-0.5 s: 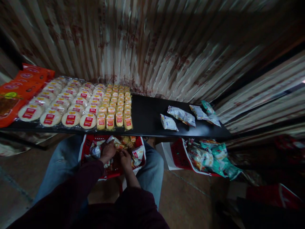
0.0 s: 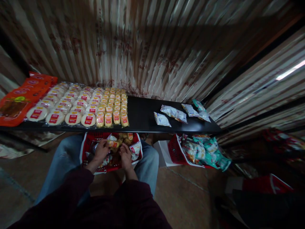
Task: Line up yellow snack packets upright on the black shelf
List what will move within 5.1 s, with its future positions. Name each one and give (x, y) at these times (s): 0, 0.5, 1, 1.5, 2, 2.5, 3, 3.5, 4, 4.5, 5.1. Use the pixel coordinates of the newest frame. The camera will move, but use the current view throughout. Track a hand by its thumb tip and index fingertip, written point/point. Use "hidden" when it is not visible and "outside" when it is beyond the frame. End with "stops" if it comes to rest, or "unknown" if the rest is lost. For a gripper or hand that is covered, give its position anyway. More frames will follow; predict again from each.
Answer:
yellow snack packet with red label: (113, 144) (112, 148) (110, 149) (111, 148) (116, 146) (114, 145) (113, 147) (114, 148) (115, 153) (117, 149) (135, 141)
left hand: (108, 143)/(109, 142) (108, 147)/(107, 142) (107, 148)/(106, 146) (108, 147)/(106, 144) (115, 147)/(114, 145) (113, 149)/(112, 144) (113, 149)/(115, 146) (112, 149)/(112, 147) (113, 151)/(114, 150) (116, 149)/(116, 147) (130, 145)/(133, 142)

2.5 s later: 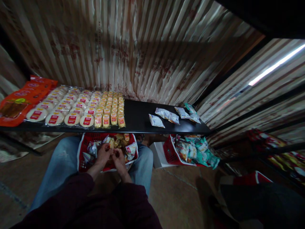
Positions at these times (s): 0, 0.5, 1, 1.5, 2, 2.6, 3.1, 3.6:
yellow snack packet with red label: (112, 144) (111, 146) (111, 147) (113, 151) (114, 148) (131, 140) (136, 124) (137, 113)
left hand: (111, 148)/(110, 144) (111, 148)/(112, 145) (109, 149)/(110, 146) (111, 151)/(112, 149) (113, 148)/(114, 146) (126, 143)/(130, 140) (133, 128)/(135, 125) (136, 117)/(138, 114)
right hand: (112, 153)/(114, 151) (115, 152)/(115, 148) (116, 151)/(116, 149) (117, 150)/(115, 148) (119, 149)/(118, 147) (130, 146)/(128, 142) (136, 128)/(137, 125) (137, 117)/(137, 114)

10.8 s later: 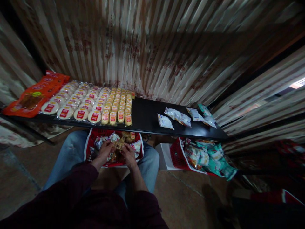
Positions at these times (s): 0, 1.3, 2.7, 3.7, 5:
yellow snack packet with red label: (119, 146) (117, 143) (118, 144) (119, 144) (137, 132)
right hand: (123, 146)/(122, 144) (118, 150)/(120, 144) (123, 147)/(123, 143) (121, 147)/(120, 145) (138, 137)/(139, 133)

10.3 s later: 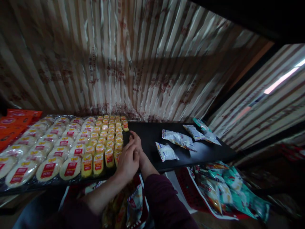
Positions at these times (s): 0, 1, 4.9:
left hand: (135, 153)/(139, 148) (127, 165)/(133, 164) (100, 217)/(104, 211)
right hand: (131, 137)/(129, 131) (128, 134)/(125, 130) (103, 196)/(104, 185)

